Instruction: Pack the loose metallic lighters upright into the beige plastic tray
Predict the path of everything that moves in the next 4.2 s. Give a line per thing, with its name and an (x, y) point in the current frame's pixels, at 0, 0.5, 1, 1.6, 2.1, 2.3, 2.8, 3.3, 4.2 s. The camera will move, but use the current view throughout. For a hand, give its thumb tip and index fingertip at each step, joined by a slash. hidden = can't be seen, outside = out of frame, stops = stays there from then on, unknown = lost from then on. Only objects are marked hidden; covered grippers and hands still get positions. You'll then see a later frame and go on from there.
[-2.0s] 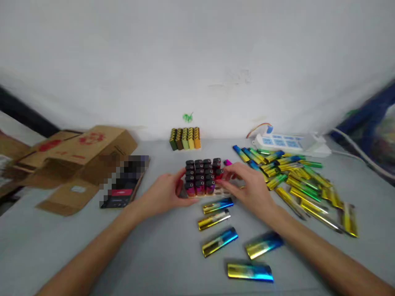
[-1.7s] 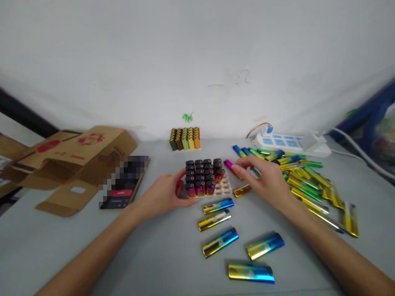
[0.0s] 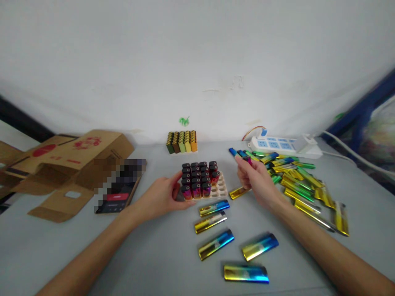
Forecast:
magenta and gold lighter: (248, 163) hidden hidden (221, 181) (222, 183) (217, 183) (214, 179) stops
blue and gold lighter: (260, 247) (260, 247) (260, 247) (260, 247) (260, 247) (260, 247) (260, 247) (260, 247) (267, 241)
left hand: (196, 202)/(186, 189) (195, 201)/(187, 188) (196, 202)/(186, 189) (196, 201)/(187, 188) (195, 201)/(186, 188) (196, 201)/(186, 188) (194, 201)/(182, 191) (194, 199)/(179, 192) (196, 194)/(182, 188)

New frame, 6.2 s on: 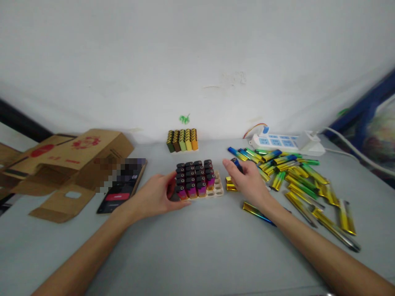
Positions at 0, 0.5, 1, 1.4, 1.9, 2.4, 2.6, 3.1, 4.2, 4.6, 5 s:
blue and gold lighter: (237, 166) (237, 166) (222, 170) (222, 192) (213, 199) (211, 195) stops
blue and gold lighter: (214, 206) (214, 206) (214, 206) (214, 206) (214, 206) (214, 206) (238, 178) (236, 173) (246, 165) (253, 167) (248, 162)
right hand: (219, 160)/(239, 178) (224, 160)/(233, 177) (220, 169)/(217, 165) (222, 194)/(221, 187) (215, 204)/(213, 195) (229, 188)/(230, 174) (238, 183)/(236, 175) (242, 174)/(241, 172) (237, 161)/(236, 171) (242, 165)/(253, 179) (238, 162)/(232, 162)

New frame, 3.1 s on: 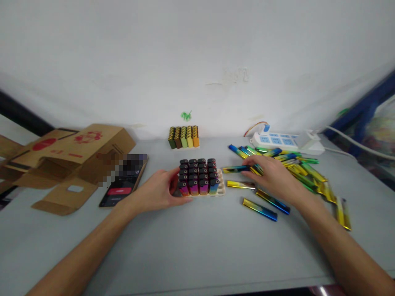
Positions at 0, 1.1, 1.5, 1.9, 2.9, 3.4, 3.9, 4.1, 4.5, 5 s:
blue and gold lighter: (237, 169) (248, 162) (255, 164) (250, 158) (222, 169) stops
blue and gold lighter: (259, 210) (259, 210) (259, 210) (259, 210) (259, 210) (259, 210) (252, 193) (244, 183) (245, 164) (250, 162)
right hand: (244, 171)/(242, 168) (239, 157)/(237, 167) (243, 162)/(254, 175) (240, 158)/(234, 159) (221, 175)/(216, 172) (255, 192)/(257, 192) (257, 199)/(257, 196) (249, 186)/(250, 181) (250, 158)/(248, 156) (243, 157)/(244, 172)

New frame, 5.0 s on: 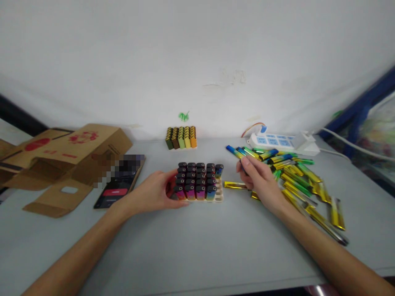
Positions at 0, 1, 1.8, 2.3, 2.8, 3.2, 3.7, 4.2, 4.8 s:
blue and gold lighter: (256, 197) (256, 197) (256, 197) (256, 197) (251, 189) (243, 172) (247, 163) (251, 163) (254, 167)
blue and gold lighter: (246, 163) (234, 173) (221, 175) stops
right hand: (239, 159)/(241, 173) (229, 172)/(228, 166) (217, 180)/(222, 175) (262, 186)/(265, 187) (253, 195)/(254, 191) (244, 178)/(246, 172) (245, 161)/(248, 162) (241, 158)/(247, 174) (242, 164)/(253, 177)

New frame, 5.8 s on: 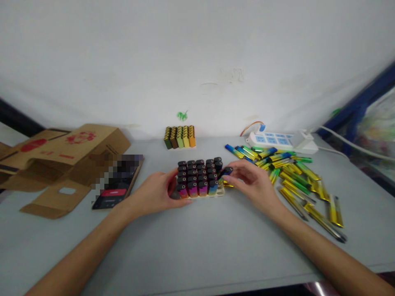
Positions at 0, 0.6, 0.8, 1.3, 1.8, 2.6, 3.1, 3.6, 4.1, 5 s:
blue and gold lighter: hidden (257, 161) (258, 162) (251, 165) (252, 156) (256, 162) (237, 176) (226, 179) (227, 182) (222, 179)
blue and gold lighter: (234, 151) (234, 151) (234, 151) (234, 151) (234, 151) (234, 151) (234, 151) (234, 151) (234, 151) (237, 159)
right hand: (224, 178)/(225, 170) (226, 174)/(227, 173) (248, 160)/(246, 161) (249, 167)/(249, 165) (244, 157)/(246, 162) (243, 157)/(252, 172) (232, 177)/(229, 170) (226, 183)/(226, 175) (224, 186)/(224, 180) (240, 164)/(236, 158)

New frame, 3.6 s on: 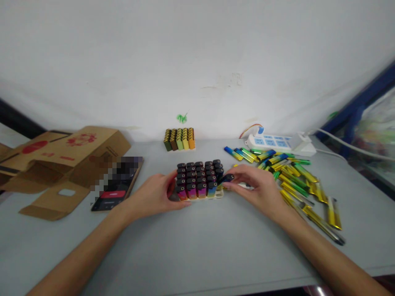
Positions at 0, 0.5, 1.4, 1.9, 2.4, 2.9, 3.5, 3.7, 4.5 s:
silver and gold lighter: (233, 187) (233, 187) (233, 187) (235, 191) (235, 197) stops
silver and gold lighter: (243, 174) (243, 174) (243, 174) (236, 182) (241, 191) stops
blue and gold lighter: (233, 154) (233, 154) (236, 161) (238, 175) (242, 162) (249, 168) (249, 171) (246, 167) (225, 184)
right hand: (225, 185)/(225, 177) (223, 188)/(223, 182) (239, 167)/(235, 160) (234, 174)/(233, 171) (238, 167)/(236, 162) (248, 152)/(245, 176) (243, 160)/(248, 178) (247, 153)/(237, 172) (226, 182)/(228, 175)

